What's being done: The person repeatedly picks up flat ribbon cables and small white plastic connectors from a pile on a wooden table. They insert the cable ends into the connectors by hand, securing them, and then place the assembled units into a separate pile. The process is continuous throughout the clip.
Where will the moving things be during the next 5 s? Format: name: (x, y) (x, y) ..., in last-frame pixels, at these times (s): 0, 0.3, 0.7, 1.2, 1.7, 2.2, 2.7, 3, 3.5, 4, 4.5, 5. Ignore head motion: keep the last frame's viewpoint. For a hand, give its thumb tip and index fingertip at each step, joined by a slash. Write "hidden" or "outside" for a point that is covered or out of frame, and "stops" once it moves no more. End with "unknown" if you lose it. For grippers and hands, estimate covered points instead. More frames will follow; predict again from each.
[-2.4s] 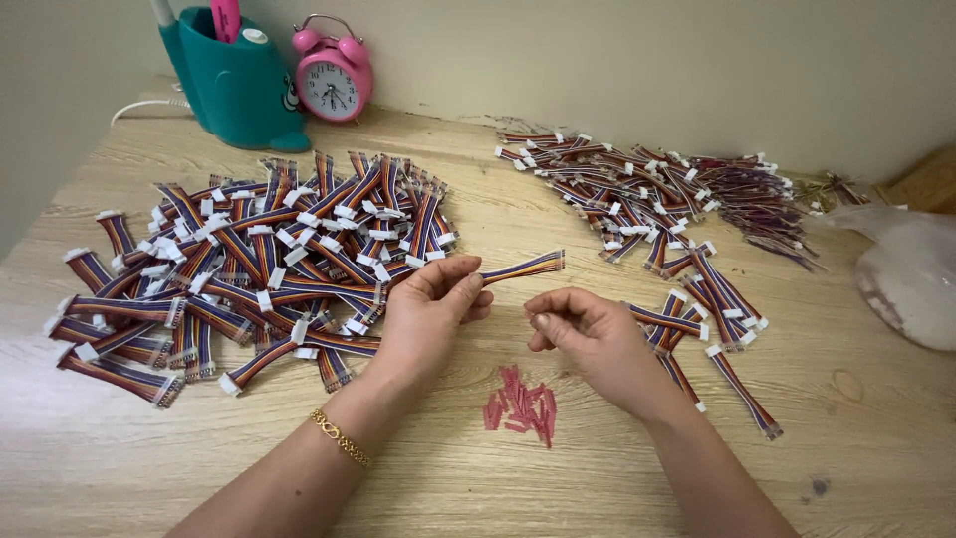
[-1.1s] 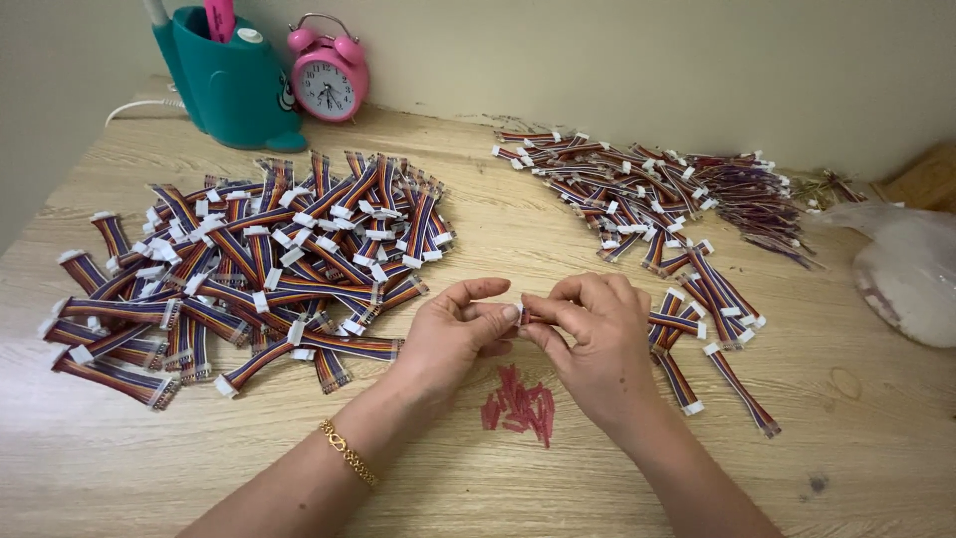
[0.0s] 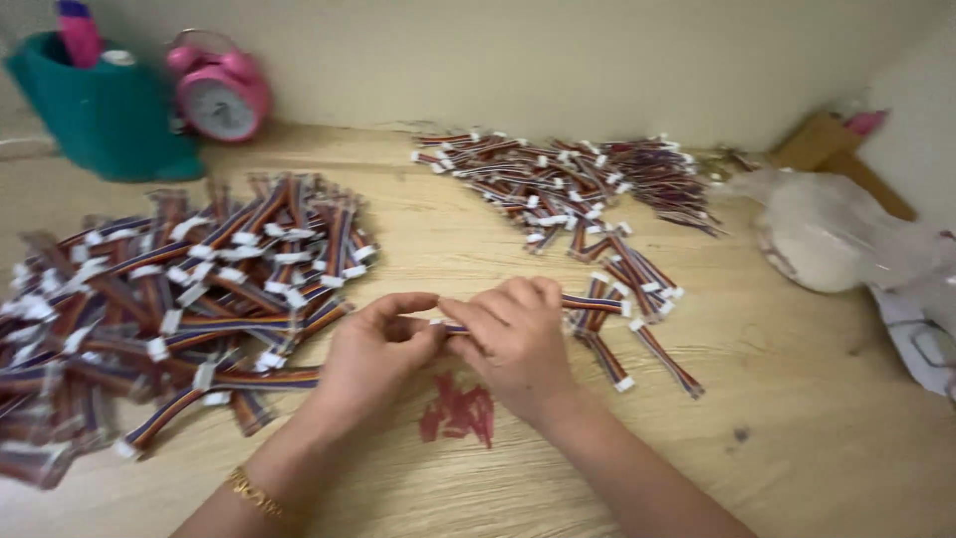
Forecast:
ribbon cable with white connector: (460, 327) (463, 303) (458, 296) (455, 288) (471, 296) (480, 314) (464, 327) (462, 338) (464, 338) (465, 335) (456, 322) (304, 222)
ribbon cable with white connector: (593, 303) (589, 302) (584, 301) (601, 255) (600, 248) (496, 335) (499, 339) (502, 344) (500, 343) (516, 341) (506, 333) (486, 324)
left hand: (436, 333)/(433, 300) (419, 309)/(422, 291) (412, 304)/(415, 287) (405, 297)/(406, 282) (418, 305)/(424, 294) (450, 327)/(456, 311) (463, 339)/(465, 316) (464, 351)/(461, 332) (464, 353)/(464, 335) (455, 345)/(460, 323) (457, 328)/(458, 308) (284, 253)/(262, 223)
right hand: (440, 338)/(439, 302) (535, 269)/(539, 254) (614, 322)/(608, 298) (608, 282)/(606, 267) (610, 253)/(601, 251) (479, 334)/(491, 336) (480, 333)/(498, 336) (481, 339)/(489, 346) (475, 343)/(481, 348) (487, 337)/(495, 339) (474, 329)/(481, 327) (488, 331)/(476, 292)

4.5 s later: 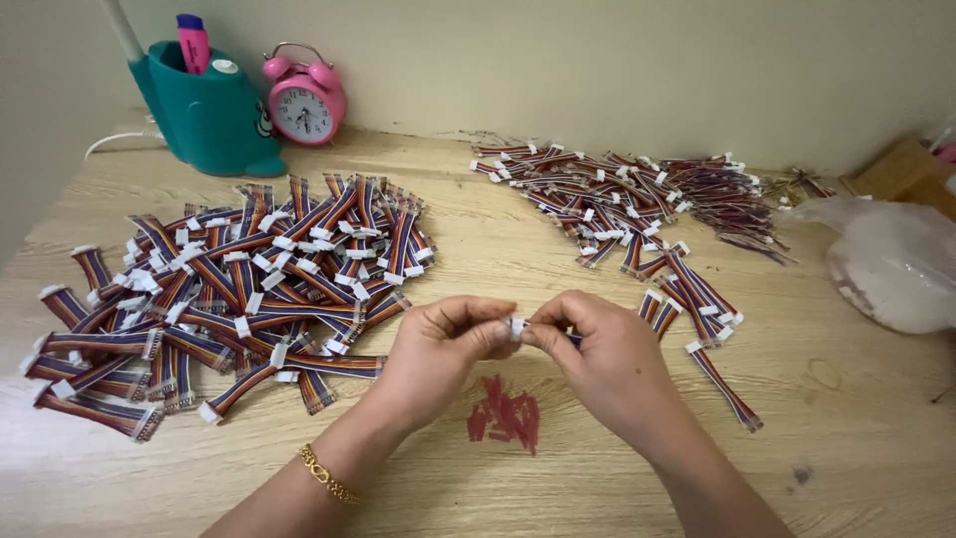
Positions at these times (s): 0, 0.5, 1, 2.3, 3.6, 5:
ribbon cable with white connector: (508, 324) (375, 218) (409, 241) stops
ribbon cable with white connector: (565, 335) (545, 325) (539, 335) (474, 270) (494, 286) (512, 316)
bunch of small red plastic pieces: (503, 415) (503, 415) (503, 415) (516, 335) stops
left hand: (512, 329)/(513, 310) (358, 245)/(341, 217) (500, 324)/(505, 307) (429, 274)/(434, 260) (448, 288)/(452, 275) (483, 304)/(483, 286)
right hand: (529, 330)/(536, 329) (541, 334)/(532, 295) (523, 342)/(523, 312) (511, 298)/(509, 293) (551, 344)/(555, 335) (526, 317)/(516, 302)

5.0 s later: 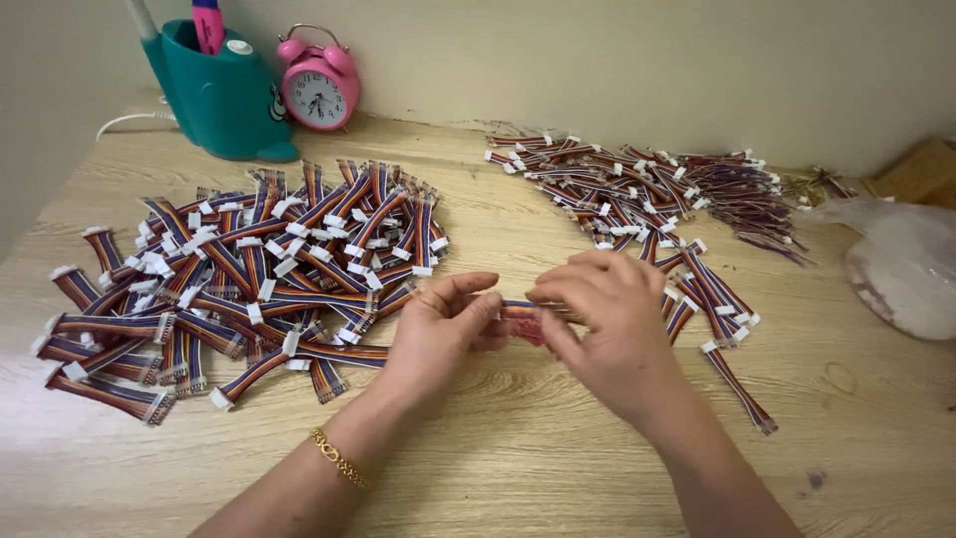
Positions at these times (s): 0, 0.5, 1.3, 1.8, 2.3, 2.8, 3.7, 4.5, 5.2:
ribbon cable with white connector: (526, 309) (532, 318) (520, 311) (516, 286) (521, 287) (531, 286) (509, 305) (514, 313) (517, 321)
ribbon cable with white connector: (668, 303) (668, 303) (668, 303) (668, 303) (661, 304) (672, 297) (538, 308) (537, 317) (534, 330)
left hand: (497, 297)/(497, 279) (506, 308)/(496, 285) (510, 307)/(503, 285) (473, 282)/(473, 265) (477, 287)/(479, 268) (481, 291)/(483, 270) (502, 305)/(511, 287) (508, 311)/(516, 291) (512, 319)/(523, 301)
right hand: (541, 312)/(531, 296) (531, 332)/(513, 270) (523, 321)/(511, 268) (627, 282)/(629, 256) (629, 303)/(665, 313) (657, 311)/(674, 320) (527, 311)/(532, 314) (531, 314)/(541, 335) (529, 318)/(537, 341)

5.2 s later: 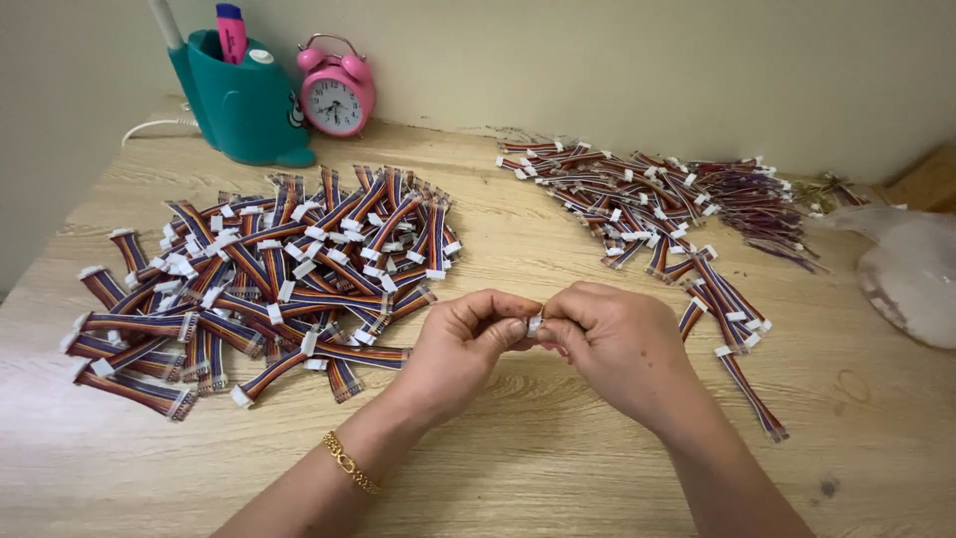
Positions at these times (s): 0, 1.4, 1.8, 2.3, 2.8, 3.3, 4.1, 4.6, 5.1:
ribbon cable with white connector: (530, 321) (529, 318) (535, 317) (533, 323) (534, 334) (535, 315) (524, 312) (534, 310) (394, 201)
ribbon cable with white connector: (553, 327) (568, 332) (584, 324) (581, 329) (575, 337) (595, 324) (573, 321) (571, 330) (560, 315)
left hand: (526, 320)/(537, 302) (527, 316)/(537, 303) (527, 312)/(534, 298) (530, 323)/(537, 306) (538, 333)/(545, 320) (520, 311)/(528, 295) (521, 310)/(528, 297) (518, 311)/(524, 296) (422, 244)/(395, 206)
right hand: (543, 318)/(551, 341) (544, 328)/(547, 340) (560, 323)/(569, 345) (558, 323)/(565, 342) (554, 331)/(557, 343) (569, 319)/(566, 331) (546, 315)/(552, 335) (542, 324)/(553, 336) (553, 327)/(541, 318)

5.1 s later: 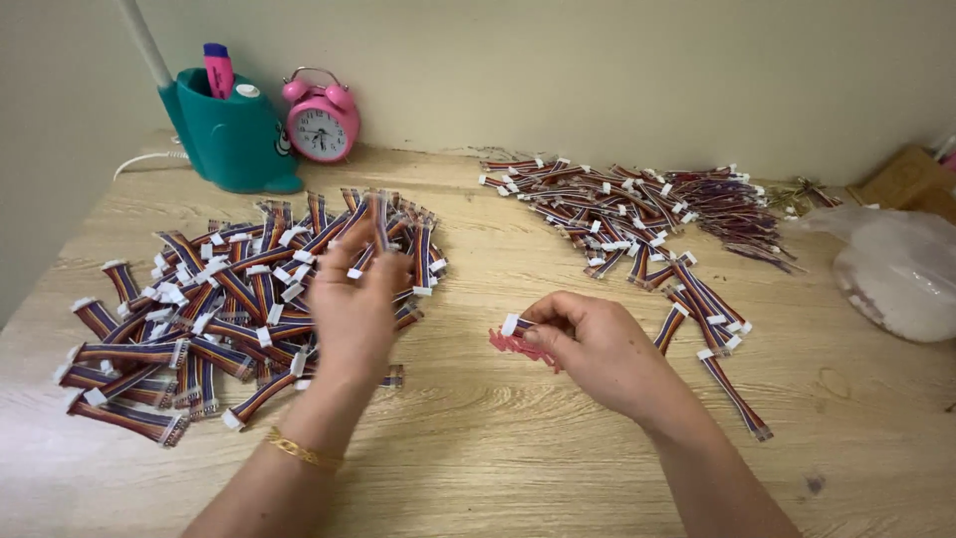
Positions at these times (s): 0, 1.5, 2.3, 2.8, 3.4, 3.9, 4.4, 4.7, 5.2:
ribbon cable with white connector: (535, 327) (490, 284) (495, 290) (496, 289) (503, 305) (513, 317) (520, 326) stops
bunch of small red plastic pieces: (521, 347) (496, 339) (498, 347) hidden hidden hidden hidden hidden hidden
left hand: (407, 265)/(380, 230) (457, 283)/(455, 268) (462, 289)/(461, 274) (463, 291)/(462, 276) (485, 305)/(483, 289) (493, 312)/(488, 291) (494, 318)/(488, 298) (493, 318)/(487, 297) (497, 323)/(494, 300)
right hand: (535, 340)/(524, 331) (503, 353)/(505, 345) (501, 355)/(501, 345) (511, 350)/(500, 339) (508, 332)/(503, 314) (501, 332)/(505, 310) (501, 333)/(507, 315) (500, 334)/(501, 317) (502, 332)/(497, 311)

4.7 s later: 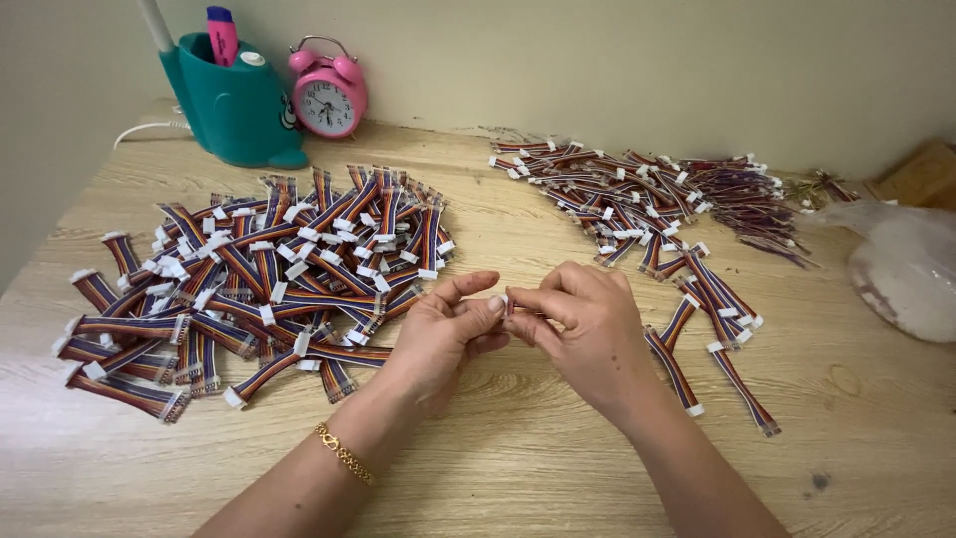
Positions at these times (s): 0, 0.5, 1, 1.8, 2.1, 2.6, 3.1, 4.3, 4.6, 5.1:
ribbon cable with white connector: (674, 371) (674, 371) (674, 364) (675, 354) (591, 307) (534, 303) (533, 316) (531, 316) (529, 321) (547, 314)
left hand: (500, 301)/(493, 280) (503, 306)/(501, 283) (481, 298)/(459, 256) (488, 301)/(467, 263) (493, 298)/(484, 278) (499, 301)/(501, 286) (508, 310)/(511, 296) (506, 308)/(509, 295) (510, 309)/(513, 296) (522, 311)/(526, 298)
right hand: (507, 318)/(509, 301) (509, 316)/(505, 294) (578, 319)/(568, 301) (664, 378)/(667, 361) (568, 330)/(570, 270) (525, 310)/(527, 292) (523, 315)/(521, 305) (520, 320)/(525, 312) (520, 319)/(521, 316) (540, 315)/(541, 306)

